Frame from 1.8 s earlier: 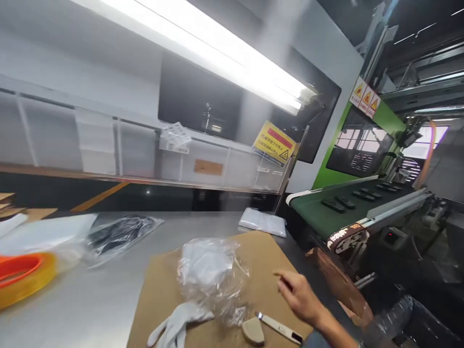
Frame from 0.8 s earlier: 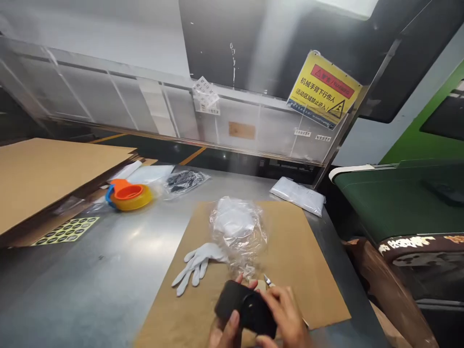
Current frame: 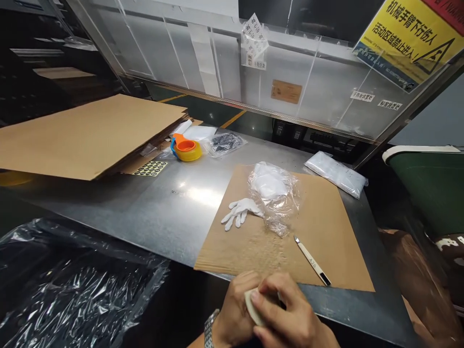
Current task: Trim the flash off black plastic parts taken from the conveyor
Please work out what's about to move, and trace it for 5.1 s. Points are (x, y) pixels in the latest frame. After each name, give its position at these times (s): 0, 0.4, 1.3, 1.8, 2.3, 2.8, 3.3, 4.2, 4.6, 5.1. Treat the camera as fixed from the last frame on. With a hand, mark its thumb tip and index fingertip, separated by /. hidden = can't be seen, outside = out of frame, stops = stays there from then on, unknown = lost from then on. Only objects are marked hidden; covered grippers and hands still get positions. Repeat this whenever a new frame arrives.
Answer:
black plastic housing: (267, 298) (262, 304) (245, 316) (242, 308) (234, 290) (228, 285) (242, 272) (260, 266) (253, 262) (237, 256)
beige wedge-shaped block: (254, 306) (267, 301) (255, 290) (255, 291) (238, 320) (250, 314) (289, 252) (292, 254) stops
cream utility knife: (312, 261) (312, 261) (312, 261) (312, 261) (312, 261) (312, 261) (312, 261) (312, 261) (316, 257) (285, 294)
left hand: (272, 300)/(269, 309) (273, 321)/(275, 313) (248, 261)/(275, 263) (247, 260)/(264, 255) (246, 254)/(260, 246) (237, 255)/(246, 254) (248, 255)/(231, 236) (261, 256)/(256, 238) (254, 251)/(263, 252) (230, 246)/(250, 246)
right hand: (266, 326)/(255, 294) (270, 327)/(257, 292) (263, 308)/(251, 283) (258, 309)/(244, 286) (246, 335)/(233, 310) (257, 328)/(245, 316) (287, 256)/(286, 244) (267, 264)/(264, 251) (313, 252)/(318, 247) (278, 294)/(271, 279)

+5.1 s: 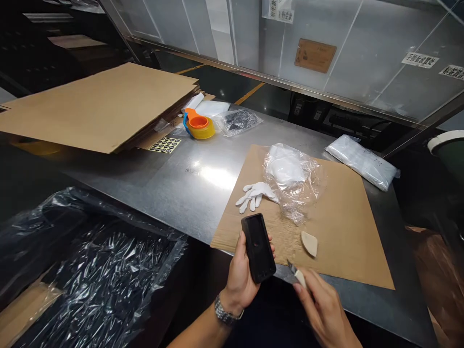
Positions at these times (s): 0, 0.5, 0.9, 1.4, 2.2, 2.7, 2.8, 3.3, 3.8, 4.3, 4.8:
black plastic housing: (259, 247) (248, 250) (247, 251) (244, 252) (233, 252) (224, 257) (224, 256) (225, 259) (234, 252) (239, 255) (238, 257)
cream utility knife: (304, 286) (277, 312) (275, 315) (273, 316) (275, 307) (265, 315) (265, 315) (266, 314) (278, 302) (287, 300) (285, 300)
left hand: (246, 231)/(267, 234) (232, 235)/(254, 231) (232, 236)/(240, 221) (226, 240)/(234, 222) (211, 248)/(216, 224) (200, 255)/(202, 229) (200, 256)/(200, 229) (202, 260)/(198, 235) (214, 243)/(237, 232) (227, 239)/(246, 237) (222, 242)/(243, 235)
right hand: (298, 286)/(289, 269) (271, 305)/(278, 332) (269, 310)/(276, 335) (265, 308)/(272, 334) (275, 310)/(266, 301) (272, 309)/(263, 291) (274, 308)/(263, 290) (275, 308)/(263, 292) (278, 305)/(274, 283) (282, 302)/(278, 277) (281, 301)/(277, 277)

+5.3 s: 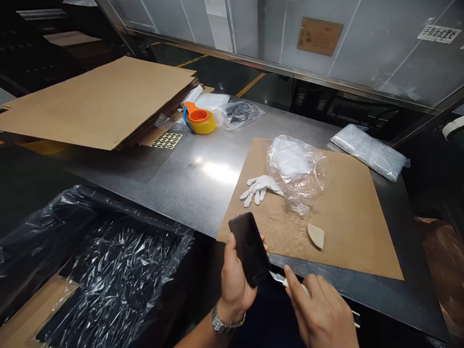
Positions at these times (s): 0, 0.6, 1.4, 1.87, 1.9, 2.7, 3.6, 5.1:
black plastic housing: (250, 249) (255, 250) (258, 247) (279, 265) (281, 266) (294, 299) (282, 275) (286, 227)
cream utility knife: (297, 289) (298, 291) (319, 276) (340, 249) stops
left hand: (234, 234)/(256, 232) (243, 231)/(263, 236) (249, 227)/(269, 234) (273, 239)/(289, 252) (275, 240)/(290, 253) (287, 260)/(308, 294) (275, 248)/(287, 263) (276, 207)/(275, 195)
right hand: (292, 290)/(287, 267) (295, 288)/(291, 285) (311, 254)/(302, 261) (303, 271)/(296, 257) (294, 282)/(285, 268) (301, 249)/(293, 253) (283, 297)/(284, 249) (297, 180)/(297, 182)

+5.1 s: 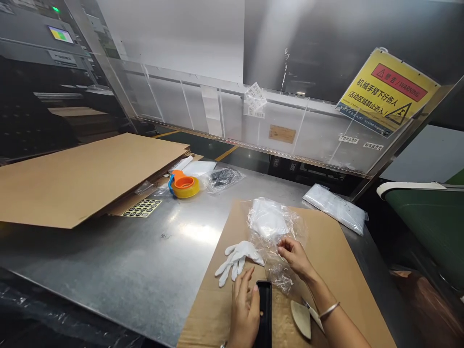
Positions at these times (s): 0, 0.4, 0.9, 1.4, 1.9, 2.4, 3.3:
black plastic housing: (262, 314) (263, 340) (263, 340) (263, 333) outside outside outside
small clear plastic bag: (279, 266) (277, 281) (266, 310) (232, 305) (237, 307) (231, 310) outside
left hand: (254, 284)/(253, 267) (278, 289)/(276, 302) (260, 308)/(265, 290) (222, 306)/(229, 289) (226, 321)/(234, 306) (230, 327)/(236, 316) outside
right hand: (274, 246)/(275, 247) (272, 292)/(276, 300) (274, 308)/(266, 314) (274, 331)/(273, 342) outside outside outside/(276, 342)

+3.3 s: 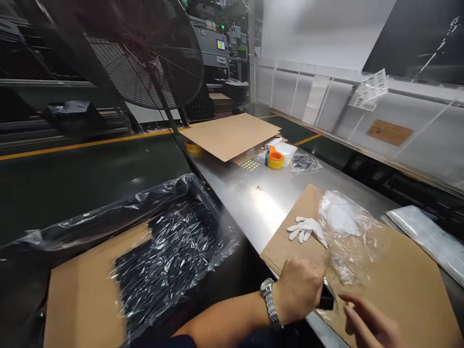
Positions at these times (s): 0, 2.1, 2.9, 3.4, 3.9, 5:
black plastic housing: hidden outside outside (311, 296) (305, 332) outside
beige wedge-shaped block: (357, 314) (357, 314) (357, 314) (357, 314) (350, 307) outside

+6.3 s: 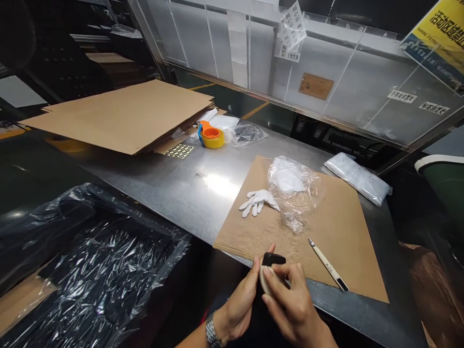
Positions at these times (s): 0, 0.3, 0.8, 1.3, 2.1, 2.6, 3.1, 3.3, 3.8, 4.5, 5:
black plastic housing: (265, 290) (261, 298) (260, 279) (254, 268) (273, 282) (274, 291) (270, 291) (260, 269) (250, 258) (245, 257) (243, 257)
beige wedge-shaped block: (266, 281) (274, 272) (262, 310) (290, 265) (300, 246) stops
cream utility knife: (328, 265) (328, 265) (328, 265) (328, 265) (328, 265) (328, 265) (328, 265) (324, 261) (285, 310) (269, 322) (267, 323)
left hand: (260, 256)/(274, 248) (262, 257)/(281, 255) (254, 243)/(274, 250) (255, 249)/(259, 240) (276, 298)/(270, 250) (278, 309)/(272, 256) (268, 259)/(288, 284) (255, 246)/(275, 262) (238, 238)/(259, 244) (231, 237)/(253, 235) (227, 240)/(238, 227)
right hand: (275, 291)/(268, 266) (277, 279)/(268, 256) (265, 317)/(256, 294) (289, 273)/(288, 257) (283, 275)/(280, 263) (285, 283)/(286, 279) (306, 256)/(304, 253) (317, 254)/(320, 254) (282, 300)/(283, 323) (263, 314)/(265, 341) (259, 310)/(263, 340)

